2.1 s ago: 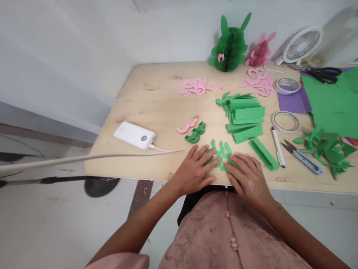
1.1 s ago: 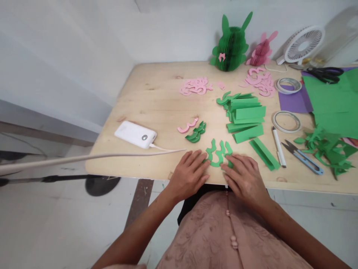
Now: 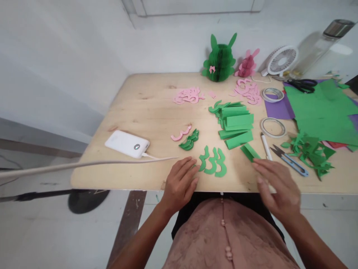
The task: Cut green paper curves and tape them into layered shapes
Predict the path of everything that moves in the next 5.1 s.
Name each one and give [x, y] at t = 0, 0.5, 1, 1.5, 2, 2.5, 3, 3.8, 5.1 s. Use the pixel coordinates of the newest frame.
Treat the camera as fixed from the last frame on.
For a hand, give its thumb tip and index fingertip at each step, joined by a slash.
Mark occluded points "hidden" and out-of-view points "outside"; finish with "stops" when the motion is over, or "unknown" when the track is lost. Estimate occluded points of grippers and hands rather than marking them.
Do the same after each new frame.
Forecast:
blue-handled thread snips: [290, 160] [290, 160] [290, 160] [289, 157] [318, 166] [351, 169] [309, 137] [271, 131] [264, 194]
thin white tape roll: [273, 127] [273, 127] [273, 127] [273, 127] [273, 127] [273, 127] [273, 127] [272, 127] [230, 163]
left hand: [194, 179]/[201, 169] [196, 170]/[203, 165] [195, 170]/[201, 165] [194, 172]/[199, 167] [193, 172]/[198, 167] [191, 173]/[197, 168] [194, 173]/[199, 168] [195, 173]/[200, 168] [231, 172]/[233, 169]
right hand: [257, 178]/[252, 165] [302, 163]/[298, 155] [299, 165]/[297, 160] [285, 159]/[291, 159] [307, 165]/[308, 164] [337, 166]/[344, 162] [294, 140]/[293, 139] [264, 134]/[267, 134] [251, 183]/[244, 175]

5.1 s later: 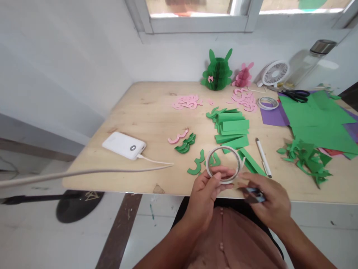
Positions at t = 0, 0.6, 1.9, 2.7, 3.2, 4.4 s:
blue-handled thread snips: [254, 194] [269, 166] [284, 195] [260, 187] [256, 188] [247, 194]
thin white tape roll: [223, 164] [229, 172] [238, 197] [233, 199] [231, 203] [226, 204]
left hand: [223, 174]/[226, 171] [223, 179]/[231, 178] [247, 205]/[250, 192] [241, 193]/[240, 200] [240, 195]/[235, 202] [230, 196]/[226, 203]
right hand: [245, 186]/[237, 177] [251, 169]/[251, 169] [253, 198]/[258, 199] [244, 187]/[243, 191] [242, 189]/[239, 194] [247, 197]/[246, 211]

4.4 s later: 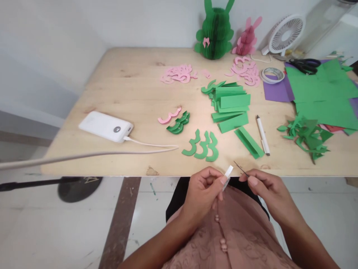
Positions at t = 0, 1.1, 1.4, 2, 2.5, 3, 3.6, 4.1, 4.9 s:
blue-handled thread snips: [246, 173] [241, 180] [241, 181] [241, 181] [251, 178] [268, 174] [341, 181] [344, 180] [318, 170]
thin white tape roll: [223, 184] [224, 185] [225, 185] [225, 185] [228, 186] [239, 189] [273, 146] [272, 126] [274, 126]
left hand: [228, 176]/[223, 182] [229, 178]/[225, 184] [229, 178]/[225, 184] [231, 177]/[225, 184] [233, 184]/[230, 187] [245, 193]/[243, 187] [289, 157]/[289, 129] [284, 134]/[300, 116] [290, 135]/[296, 128]
right hand: [246, 177]/[243, 188] [241, 184]/[238, 196] [242, 183]/[241, 197] [241, 184]/[240, 195] [249, 183]/[244, 185] [269, 182]/[255, 180] [336, 176]/[319, 173] [340, 177]/[322, 173] [308, 174]/[300, 170]

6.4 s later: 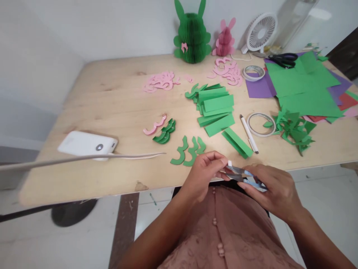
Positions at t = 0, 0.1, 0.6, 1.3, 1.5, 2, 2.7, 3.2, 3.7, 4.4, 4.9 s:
blue-handled thread snips: [246, 177] [246, 177] [245, 176] [252, 170] [243, 168] [232, 168] stops
small piece of white tape: [230, 163] [230, 163] [229, 164] [224, 157] stops
left hand: [232, 160]/[228, 166] [232, 161]/[228, 167] [231, 162]/[228, 167] [225, 156]/[224, 160] stops
right hand: [242, 182]/[243, 174] [242, 182]/[242, 173] [242, 182]/[241, 173] [246, 176]/[243, 169] [238, 174]/[235, 173] [229, 174]/[225, 175] [228, 174]/[223, 173] [228, 174]/[222, 172] [229, 173]/[222, 171] stops

